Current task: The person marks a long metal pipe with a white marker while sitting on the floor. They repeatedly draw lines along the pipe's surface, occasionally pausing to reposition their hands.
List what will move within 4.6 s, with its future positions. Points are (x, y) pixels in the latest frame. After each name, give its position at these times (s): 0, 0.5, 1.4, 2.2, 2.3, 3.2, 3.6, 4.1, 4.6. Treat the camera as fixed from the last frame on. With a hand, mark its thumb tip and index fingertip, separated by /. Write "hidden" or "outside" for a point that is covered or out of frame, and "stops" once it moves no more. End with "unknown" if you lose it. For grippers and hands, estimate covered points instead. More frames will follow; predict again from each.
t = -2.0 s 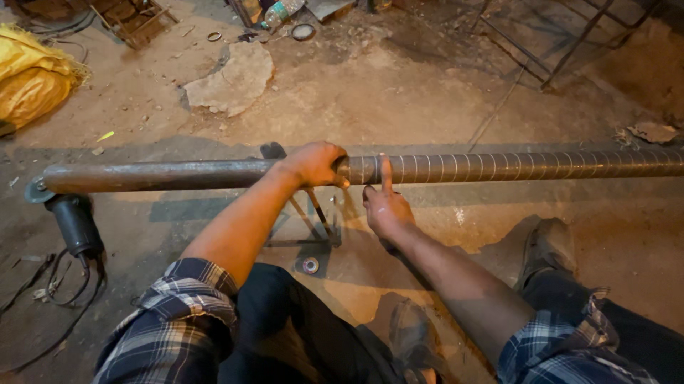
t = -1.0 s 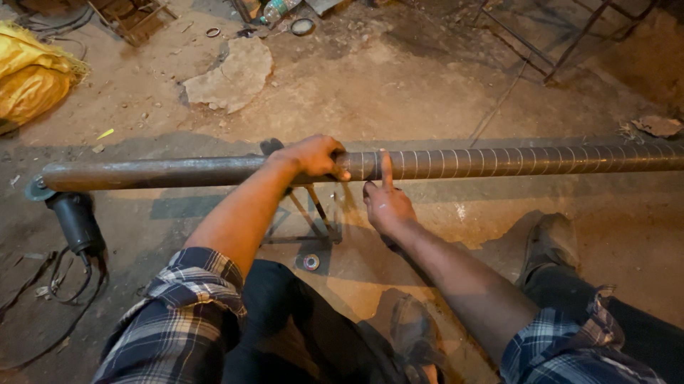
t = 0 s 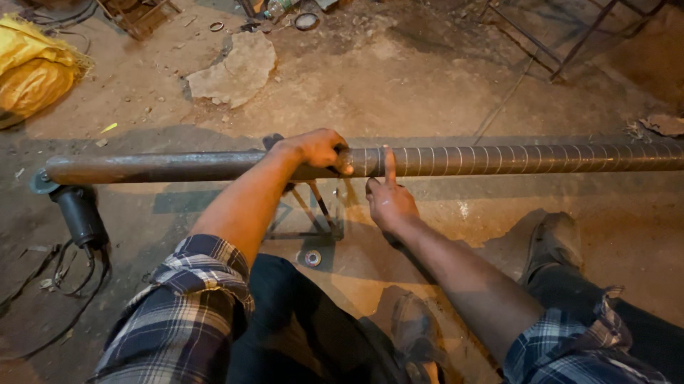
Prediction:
long metal pipe with white lines: (366, 162) (366, 162) (374, 160) (378, 158) (378, 157) (385, 148) (377, 161) (367, 174) (366, 168)
small white chalk marker: (386, 147) (387, 147) hidden hidden hidden (498, 60) (378, 126) (354, 141) (368, 145)
left hand: (347, 173)/(345, 157) (347, 173)/(345, 155) (245, 191)/(245, 129) (233, 153)/(235, 141) (236, 157)/(239, 143) (258, 168)/(252, 133) (237, 182)/(239, 161) (226, 192)/(227, 172) (235, 189)/(235, 168)
right hand: (370, 197)/(370, 193) (370, 197)/(369, 189) (451, 101)/(456, 95) (530, 180)/(530, 174) (535, 183)/(535, 175) (479, 90)/(470, 75) (381, 128)/(379, 119) (356, 139)/(354, 133) (372, 145)/(370, 138)

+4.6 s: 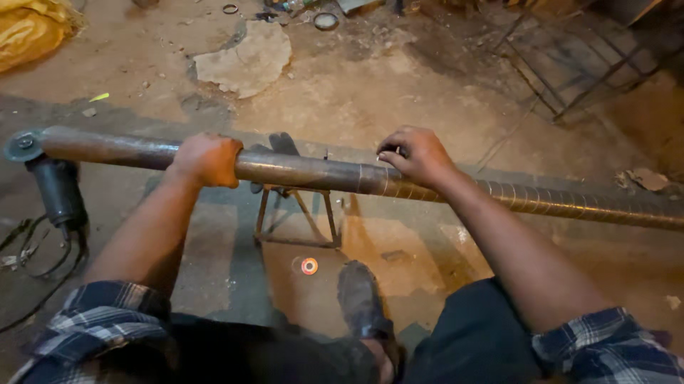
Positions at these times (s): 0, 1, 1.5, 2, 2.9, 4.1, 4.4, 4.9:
left hand: (233, 183)/(236, 160) (241, 163)/(243, 152) (245, 167)/(244, 152) (241, 163)/(244, 151) (246, 173)/(251, 150) (244, 168)/(247, 154) (242, 178)/(251, 161) (241, 166)/(247, 151)

